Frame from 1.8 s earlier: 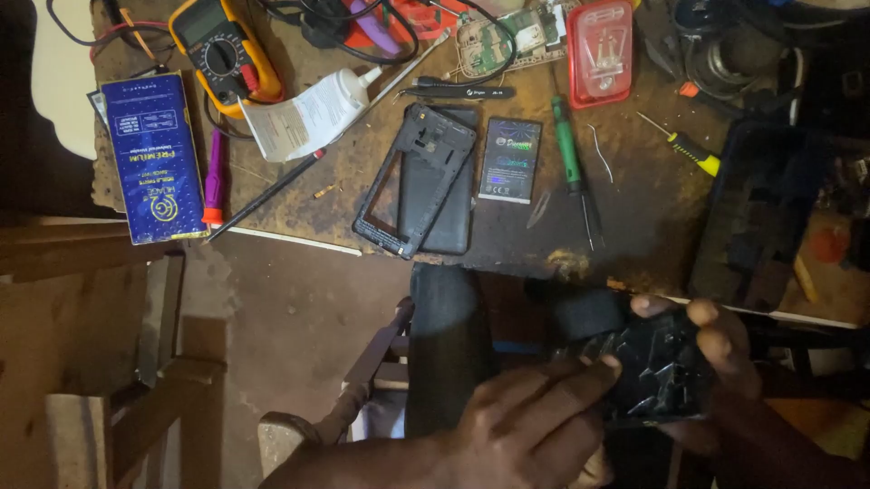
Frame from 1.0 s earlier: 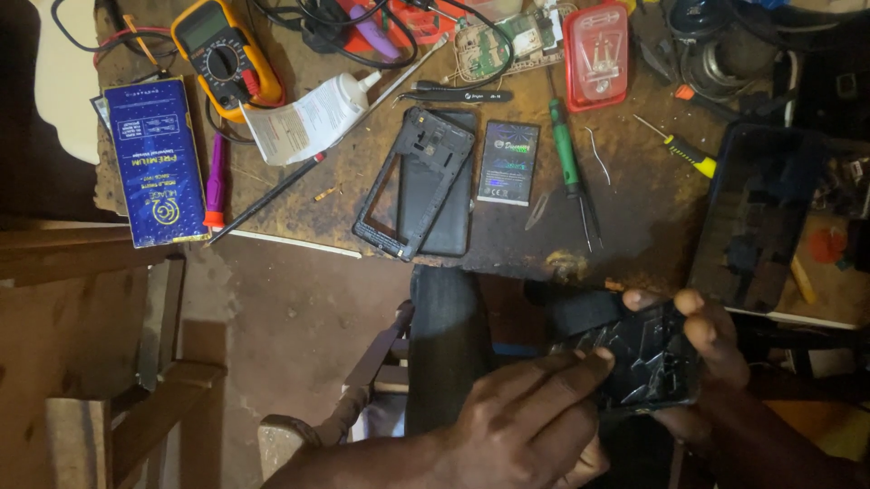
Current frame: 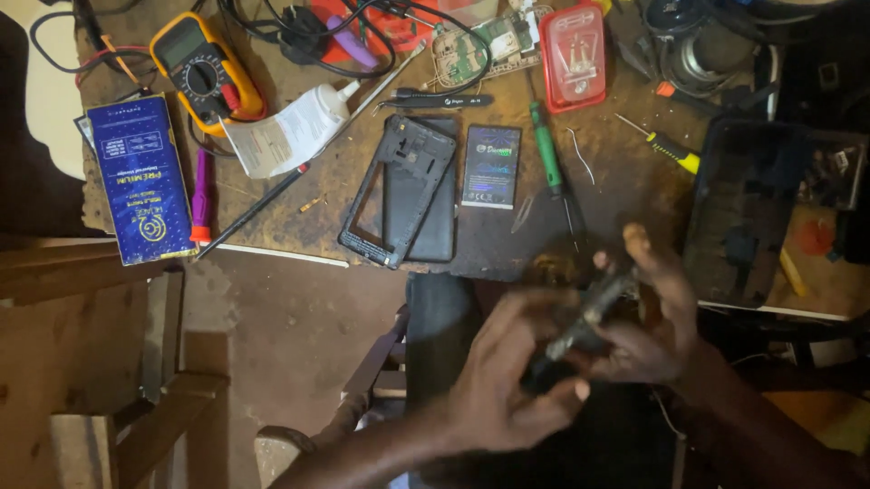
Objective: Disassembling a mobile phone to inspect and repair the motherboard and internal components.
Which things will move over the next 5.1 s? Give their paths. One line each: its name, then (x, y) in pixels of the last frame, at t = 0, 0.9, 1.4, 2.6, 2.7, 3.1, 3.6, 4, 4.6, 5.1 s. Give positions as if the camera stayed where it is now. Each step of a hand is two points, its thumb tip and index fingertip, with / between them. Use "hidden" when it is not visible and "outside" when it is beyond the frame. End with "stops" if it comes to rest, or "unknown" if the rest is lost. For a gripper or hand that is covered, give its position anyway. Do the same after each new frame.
opened phone with blue motherboard: (578, 329) (523, 273) (529, 277) (529, 279) (532, 278) (520, 270) (519, 271) (511, 265) stops
left hand: (580, 382)/(575, 349) (521, 303)/(523, 256) (530, 311)/(538, 269) (535, 308)/(540, 264) (537, 308)/(541, 263) (530, 293)/(531, 251) (526, 296)/(526, 251) (526, 292)/(526, 252) (522, 294)/(522, 254) (517, 293)/(523, 253)
right hand: (573, 360)/(602, 323) (522, 326)/(539, 287) (531, 320)/(537, 303) (531, 320)/(529, 309) (534, 318)/(530, 308) (525, 316)/(521, 296) (523, 317)/(516, 300) (521, 317)/(515, 286) (513, 320)/(508, 292) (522, 320)/(523, 293)

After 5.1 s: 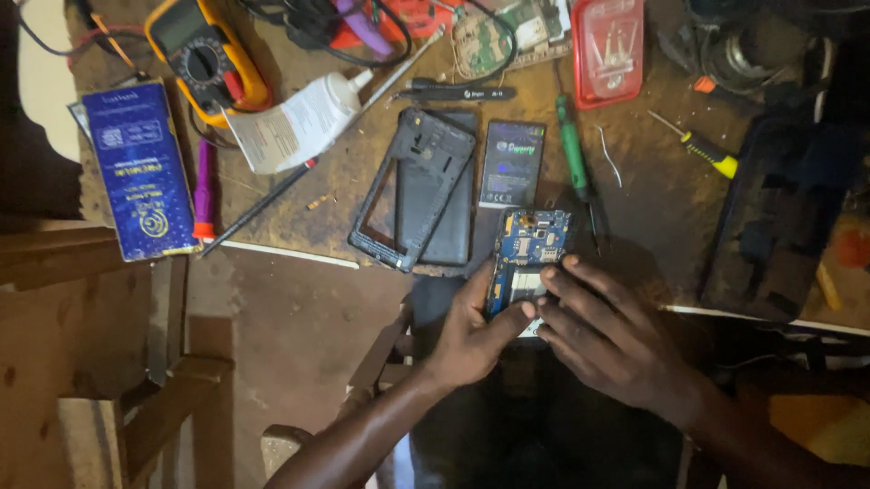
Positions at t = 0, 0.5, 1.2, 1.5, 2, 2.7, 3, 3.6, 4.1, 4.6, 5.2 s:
opened phone with blue motherboard: (527, 273) (526, 273) (527, 274) (525, 277) (531, 268) (522, 271) (525, 265) (546, 294) stops
left hand: (534, 304)/(540, 260) (533, 305)/(541, 263) (531, 300)/(536, 261) (533, 304)/(540, 271) (551, 297)/(555, 251) (545, 299)/(544, 263) (534, 294)/(535, 255) (554, 318)/(554, 300) (557, 320)/(560, 300) (553, 326)/(558, 304) (550, 320)/(562, 290)
right hand: (538, 331)/(540, 303) (539, 331)/(537, 300) (542, 334)/(543, 305) (546, 347)/(558, 318) (757, 459)/(782, 467) (588, 277)/(591, 259) (538, 318)/(540, 288) (553, 320)/(545, 318) stops

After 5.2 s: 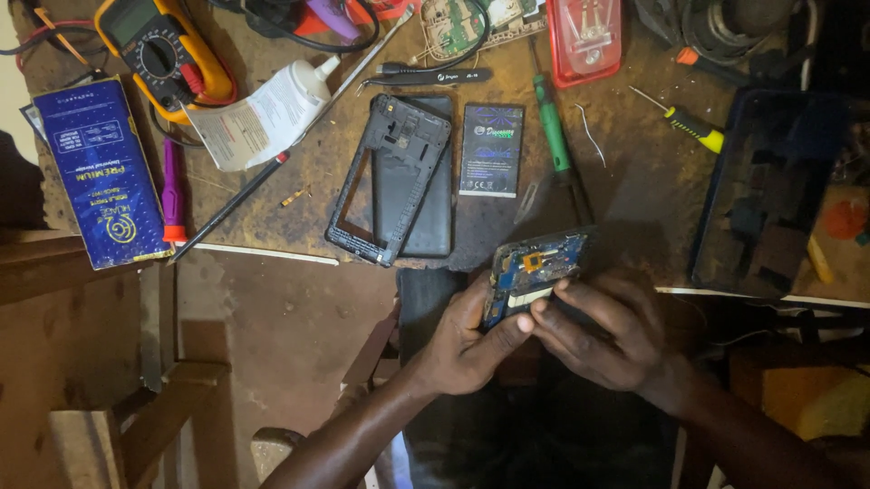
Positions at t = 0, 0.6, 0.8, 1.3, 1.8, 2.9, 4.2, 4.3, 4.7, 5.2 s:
opened phone with blue motherboard: (531, 281) (530, 279) (530, 279) (529, 277) (529, 278) (527, 274) (527, 270) (525, 269) (524, 267) (514, 259)
left hand: (536, 310)/(547, 279) (532, 312)/(544, 281) (533, 309)/(545, 281) (532, 311)/(543, 276) (533, 315)/(544, 273) (534, 314)/(539, 254) (534, 306)/(539, 258) (532, 306)/(537, 255) (527, 293)/(535, 258) (526, 287)/(523, 247)
right hand: (537, 312)/(532, 307) (536, 314)/(530, 308) (533, 316)/(528, 306) (534, 314)/(530, 303) (534, 316)/(531, 304) (535, 316)/(535, 297) (532, 317)/(538, 291) (533, 315)/(538, 290) (526, 312)/(532, 286) (527, 305)/(522, 279)

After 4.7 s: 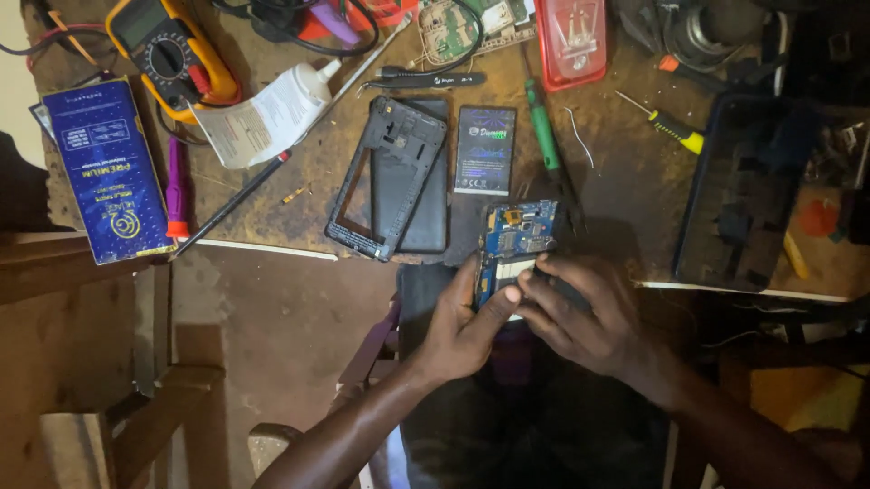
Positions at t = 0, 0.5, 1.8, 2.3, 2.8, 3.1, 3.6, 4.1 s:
left hand: (516, 283)/(524, 251) (516, 279)/(513, 241) (514, 274)/(517, 244) (508, 270)/(511, 239) (520, 275)/(521, 241) (510, 289)/(511, 246) (516, 285)/(515, 246) (514, 274)/(519, 245)
right hand: (516, 304)/(522, 278) (518, 297)/(512, 271) stops

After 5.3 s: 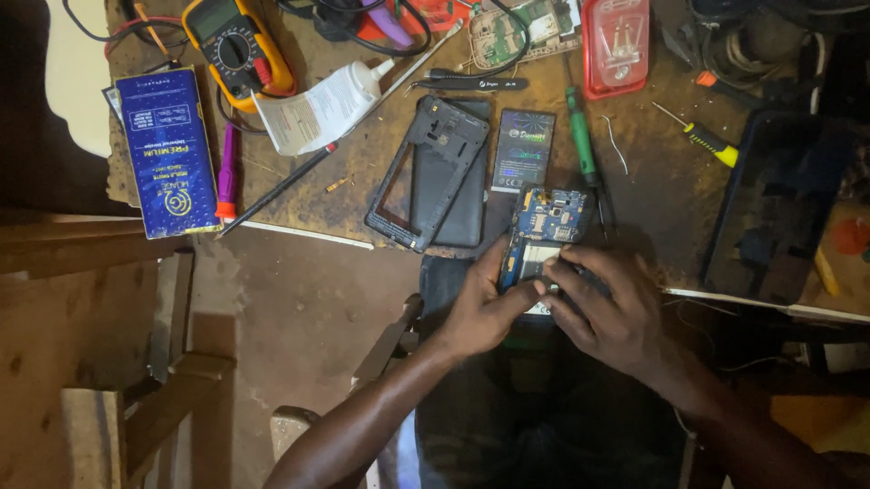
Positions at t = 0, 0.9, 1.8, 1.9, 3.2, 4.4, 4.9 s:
opened phone with blue motherboard: (542, 251) (542, 252) (544, 256) (544, 258) (547, 253) (552, 286) (545, 290)
left hand: (552, 280)/(554, 241) (549, 285)/(549, 251) (542, 286)/(551, 249) (545, 287)/(550, 253) (541, 278)/(549, 251) (557, 314)/(560, 276) (549, 313)/(552, 274)
right hand: (549, 299)/(545, 267) (548, 298)/(543, 267) (547, 298)/(550, 268) (546, 299)/(547, 269) (546, 295)/(544, 265) (559, 318)/(566, 306) (556, 314)/(557, 302)

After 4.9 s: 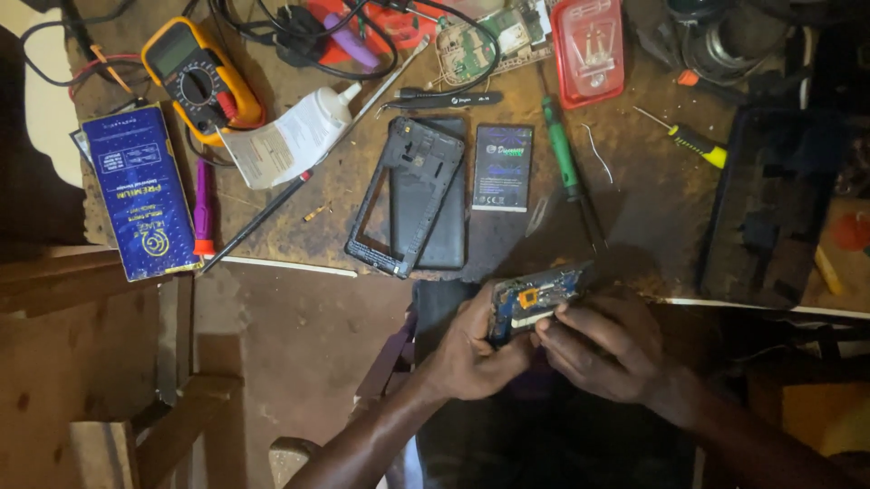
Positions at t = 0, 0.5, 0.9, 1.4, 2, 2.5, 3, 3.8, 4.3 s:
opened phone with blue motherboard: (531, 308) (533, 304) (531, 306) (534, 304) (532, 303) (534, 300) (531, 297) (532, 296) (546, 281)
left hand: (537, 332)/(537, 292) (536, 322)/(538, 294) (535, 318)/(538, 296) (536, 318)/(538, 302) (536, 320)/(540, 295) (536, 326)/(542, 296) (534, 320)/(541, 277) (534, 322)/(538, 288) (542, 311)/(543, 278)

